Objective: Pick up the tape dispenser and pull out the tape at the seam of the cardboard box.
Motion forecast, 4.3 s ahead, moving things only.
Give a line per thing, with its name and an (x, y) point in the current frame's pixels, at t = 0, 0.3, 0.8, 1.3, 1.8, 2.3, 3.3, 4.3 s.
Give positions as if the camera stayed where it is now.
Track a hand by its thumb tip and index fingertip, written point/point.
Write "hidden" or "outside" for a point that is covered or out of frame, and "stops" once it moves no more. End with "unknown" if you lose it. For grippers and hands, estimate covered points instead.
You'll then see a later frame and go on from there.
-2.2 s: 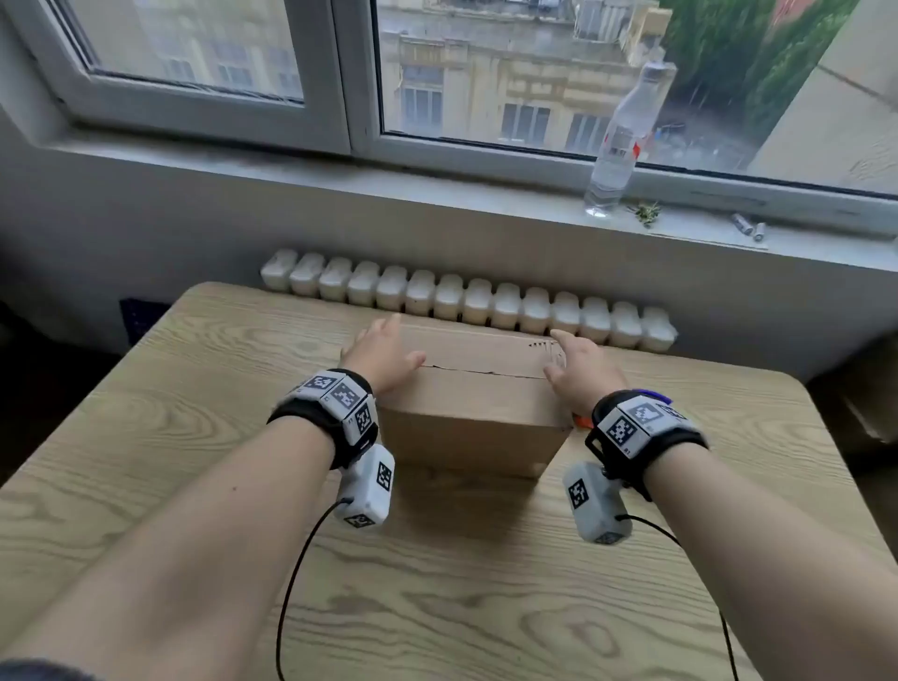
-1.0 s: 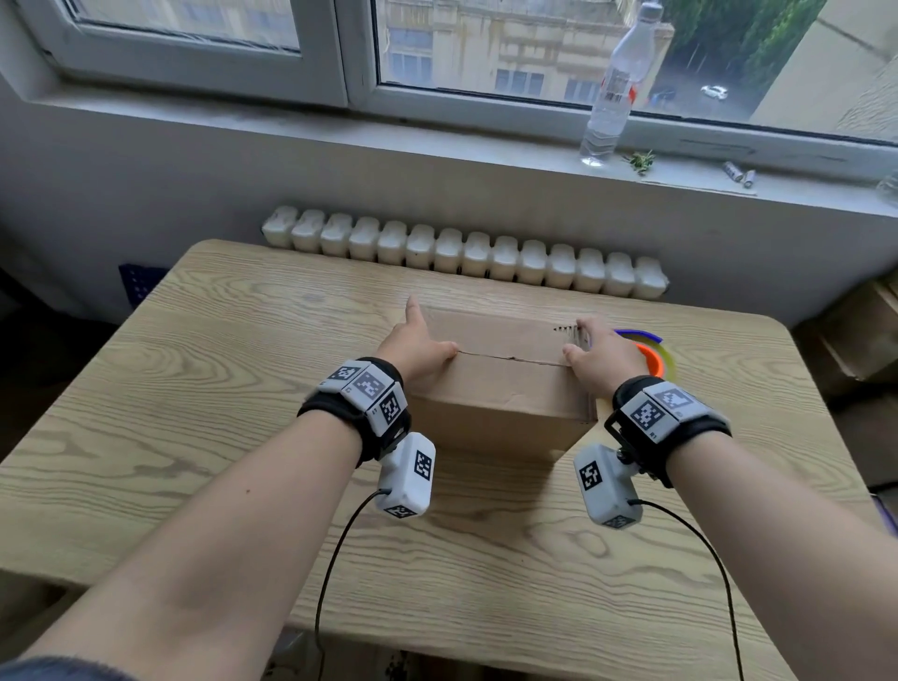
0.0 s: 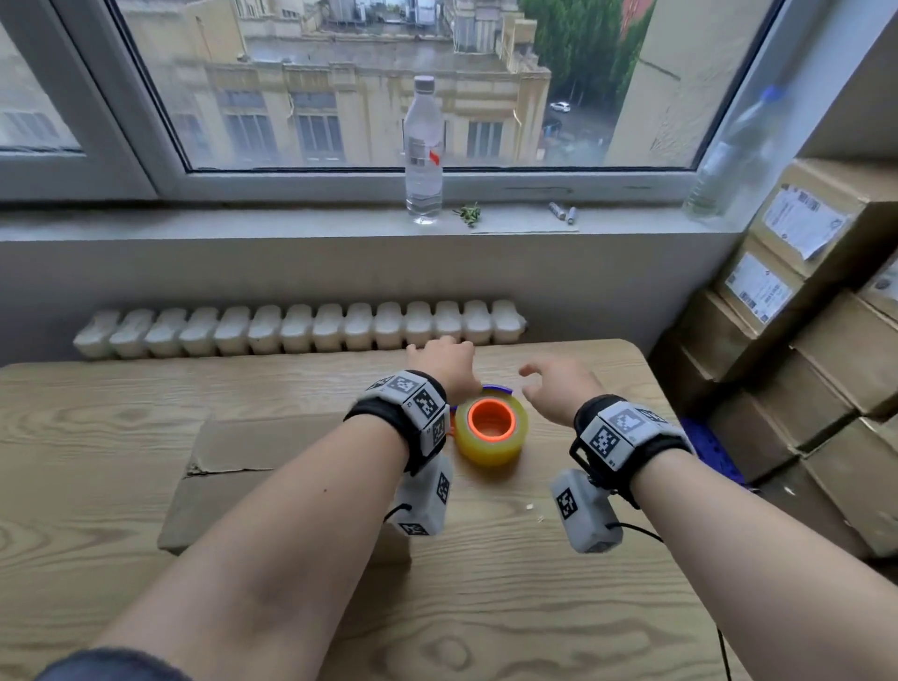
blue and orange tape dispenser: (490, 424) (490, 424) (495, 417) (521, 424) (472, 391) (325, 442) (189, 461) (172, 490)
left hand: (476, 380)/(470, 352) (496, 388)/(484, 366) (472, 405)/(465, 392) (480, 373)/(468, 364) (373, 334)/(374, 357) (269, 383)/(270, 407) (118, 440)/(104, 449) (187, 483)/(186, 496)
right hand: (530, 383)/(519, 368) (520, 386)/(509, 371) (506, 406)/(501, 393) (530, 409)/(523, 399) (512, 384)/(505, 357) (399, 421)/(384, 373) (278, 442)/(248, 382) (236, 465)/(203, 408)

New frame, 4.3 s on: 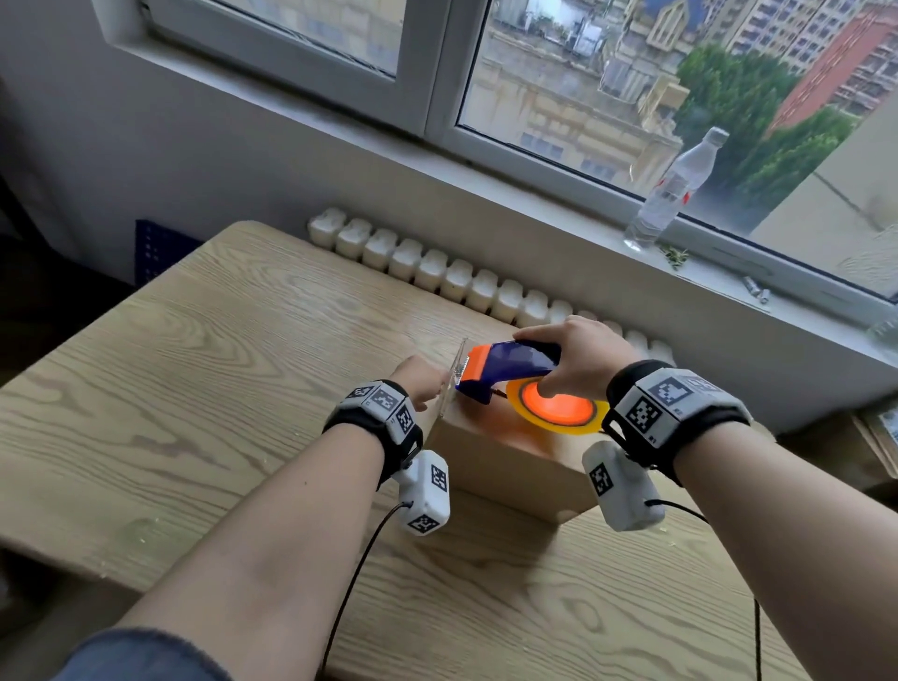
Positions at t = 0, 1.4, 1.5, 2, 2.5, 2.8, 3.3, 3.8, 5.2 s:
blue and orange tape dispenser: (533, 383) (552, 386) (552, 386) (561, 396) (566, 395) (565, 397) (577, 402) (617, 416) (707, 438)
left hand: (440, 380)/(447, 391) (492, 430)/(468, 338) (492, 431)/(468, 341) (494, 429)/(475, 344) (484, 450)/(481, 346) (468, 451)/(475, 343) (467, 451)/(488, 346) (472, 448)/(480, 343) (521, 388)/(517, 348)
right hand: (540, 385)/(511, 330) (558, 393)/(531, 331) (558, 393)/(531, 333) (582, 409)/(540, 341) (575, 401)/(547, 339) (572, 403)/(544, 341) (597, 411)/(554, 348) (632, 417)/(578, 359) (734, 449)/(665, 378)

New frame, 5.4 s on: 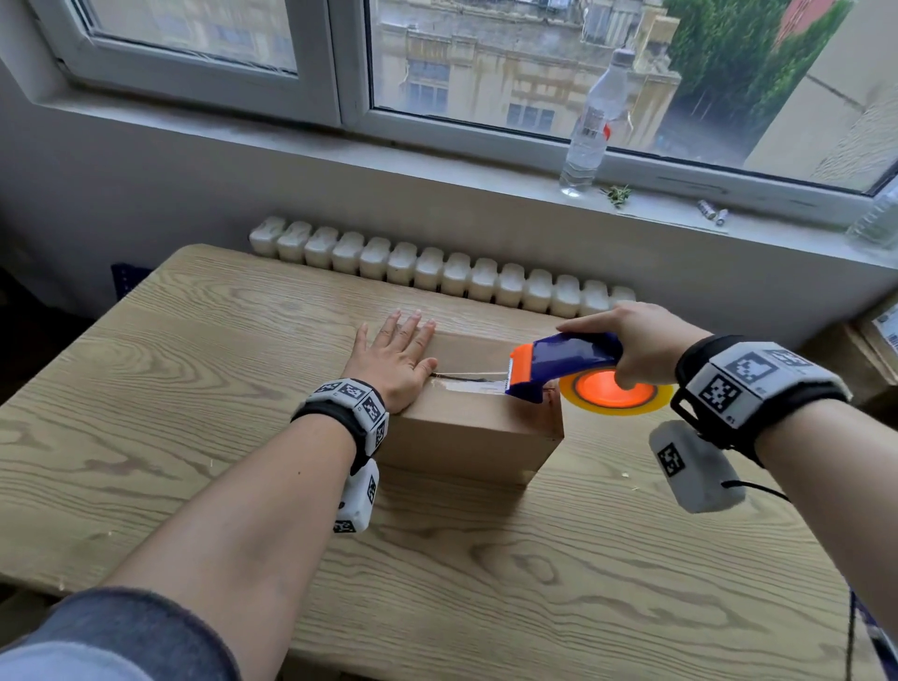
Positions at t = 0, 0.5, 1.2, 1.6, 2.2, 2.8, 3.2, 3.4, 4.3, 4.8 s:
blue and orange tape dispenser: (586, 371) (582, 375) (588, 380) (644, 391) (631, 396) (620, 403) (646, 419) (635, 425) (595, 427) (592, 423)
left hand: (432, 355)/(429, 318) (464, 364)/(449, 318) (504, 369)/(495, 329) (506, 374)/(495, 328) (562, 379)/(555, 338) (569, 420)/(568, 360) (564, 420)/(565, 363) (570, 425)/(566, 360) (557, 400)/(558, 361) (550, 395)/(554, 368)
right hand: (625, 371)/(551, 324) (618, 370)/(549, 324) (640, 385)/(570, 328) (699, 382)/(635, 336) (698, 396)/(629, 348) (685, 404)/(623, 356) (715, 440)/(656, 376) (692, 431)/(640, 380) (627, 404)/(600, 400) (633, 412)/(605, 397)

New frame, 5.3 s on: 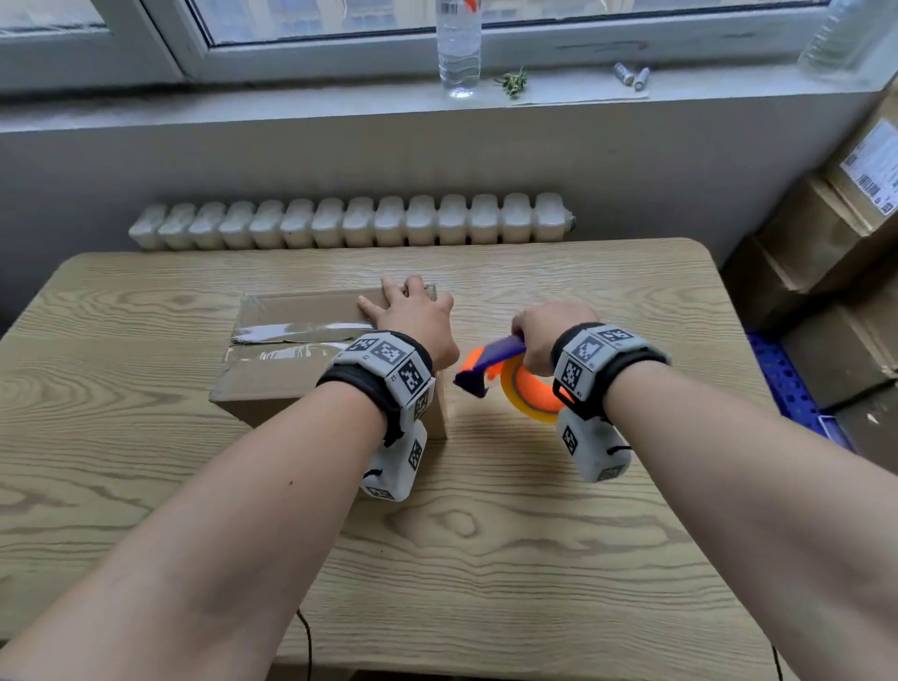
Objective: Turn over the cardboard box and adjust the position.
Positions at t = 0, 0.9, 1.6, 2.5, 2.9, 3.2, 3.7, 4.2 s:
brown cardboard box: (330, 358) (330, 358) (319, 364) (280, 347) (294, 340) (311, 336) (310, 325) (310, 325)
blue and orange tape dispenser: (516, 375) (549, 406) stops
left hand: (435, 343)/(443, 307) (366, 330)/(300, 267) (301, 364)/(272, 287) (276, 350)/(262, 333) (286, 321)/(242, 343) (294, 292)/(272, 311) (279, 253)/(265, 225) (460, 280)/(469, 235)
right hand: (535, 353)/(527, 349) (391, 307)/(434, 325) (378, 349)/(417, 345) (315, 346)/(346, 269) (313, 367)/(344, 269) (321, 361)/(334, 266) (341, 279)/(339, 238) (496, 280)/(494, 254)

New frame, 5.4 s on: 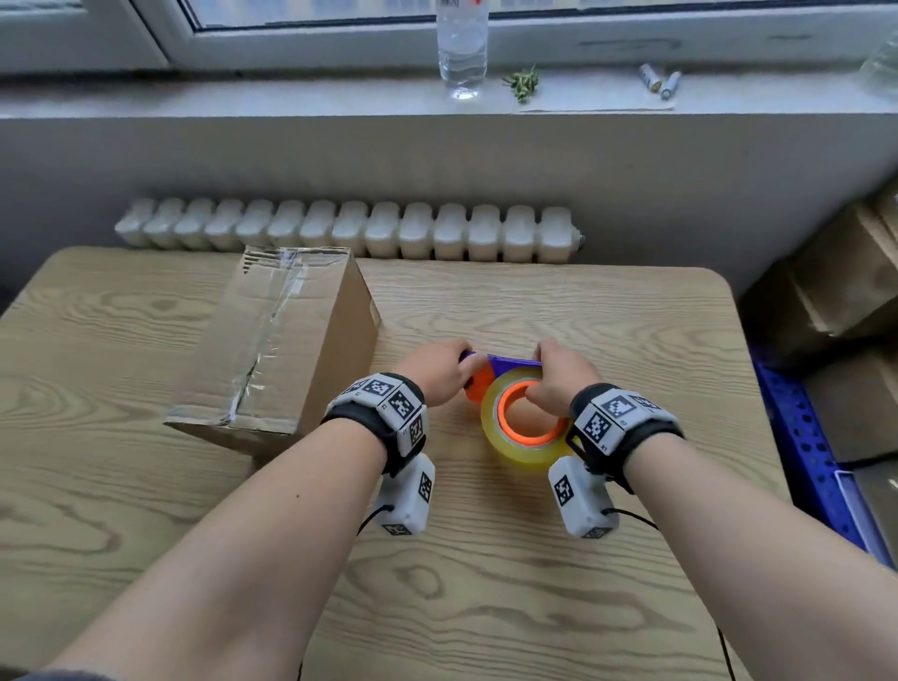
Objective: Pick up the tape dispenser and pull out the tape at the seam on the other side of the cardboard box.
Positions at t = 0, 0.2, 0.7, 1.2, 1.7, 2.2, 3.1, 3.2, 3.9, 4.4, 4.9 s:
blue and orange tape dispenser: (519, 407) (529, 381) (507, 342) (449, 332) (339, 316) (232, 351) (275, 408) (276, 405) (285, 404) (279, 401) (275, 402)
left hand: (484, 355)/(470, 367) (466, 319)/(457, 338) (414, 294)/(416, 321) (327, 313)/(308, 318) (221, 283)/(192, 306) (132, 336)/(114, 354) (137, 391)/(117, 421) (140, 391)/(142, 413) (164, 397)/(183, 410) (183, 406)/(204, 416) (199, 394)/(205, 416)
right hand: (534, 387)/(536, 365) (545, 374)/(534, 355) (525, 354)/(510, 302) (429, 377)/(430, 293) (288, 352)/(270, 235) (168, 393)/(134, 299) (177, 445)/(155, 378) (178, 444)/(160, 376) (191, 440)/(175, 374) (186, 434)/(170, 376) (182, 430)/(167, 374)

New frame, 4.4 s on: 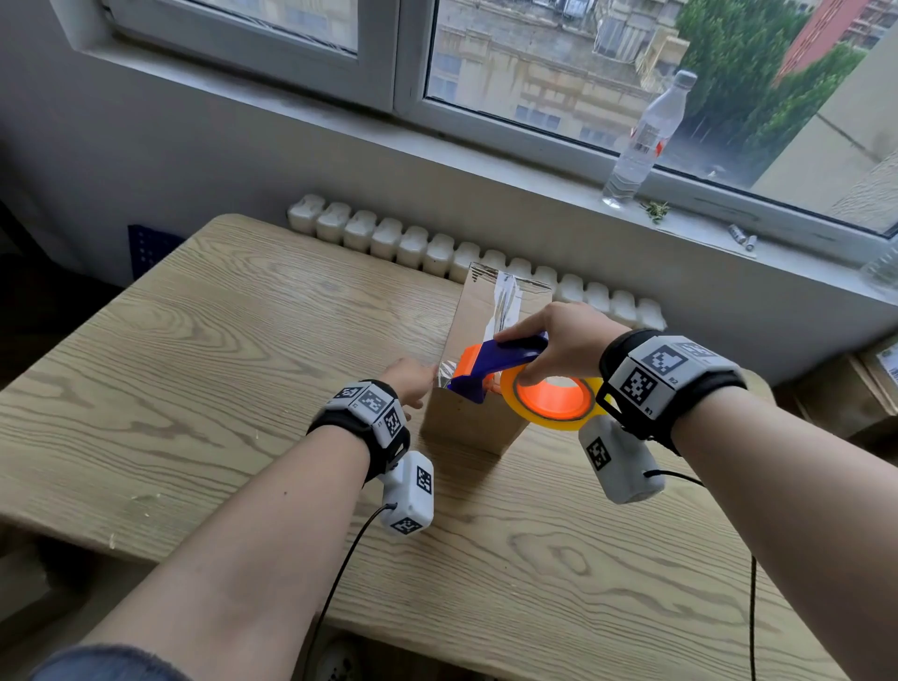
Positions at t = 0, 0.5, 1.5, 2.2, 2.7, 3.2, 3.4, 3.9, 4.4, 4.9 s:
blue and orange tape dispenser: (529, 379) (527, 378) (609, 398) (598, 397) (598, 403) (675, 432) (657, 439) (611, 433) (604, 458) (588, 455)
left hand: (433, 367)/(420, 382) (459, 360)/(443, 379) (462, 355)/(446, 378) (508, 379)/(441, 321) stops
right hand: (520, 379)/(491, 337) (520, 375)/(491, 335) (621, 413)/(566, 356) (612, 404)/(550, 357) (621, 423)/(558, 356) (705, 456)/(636, 384) (688, 457)/(621, 394) (636, 433)/(574, 390) (625, 452)/(577, 416) (598, 454)/(605, 441)

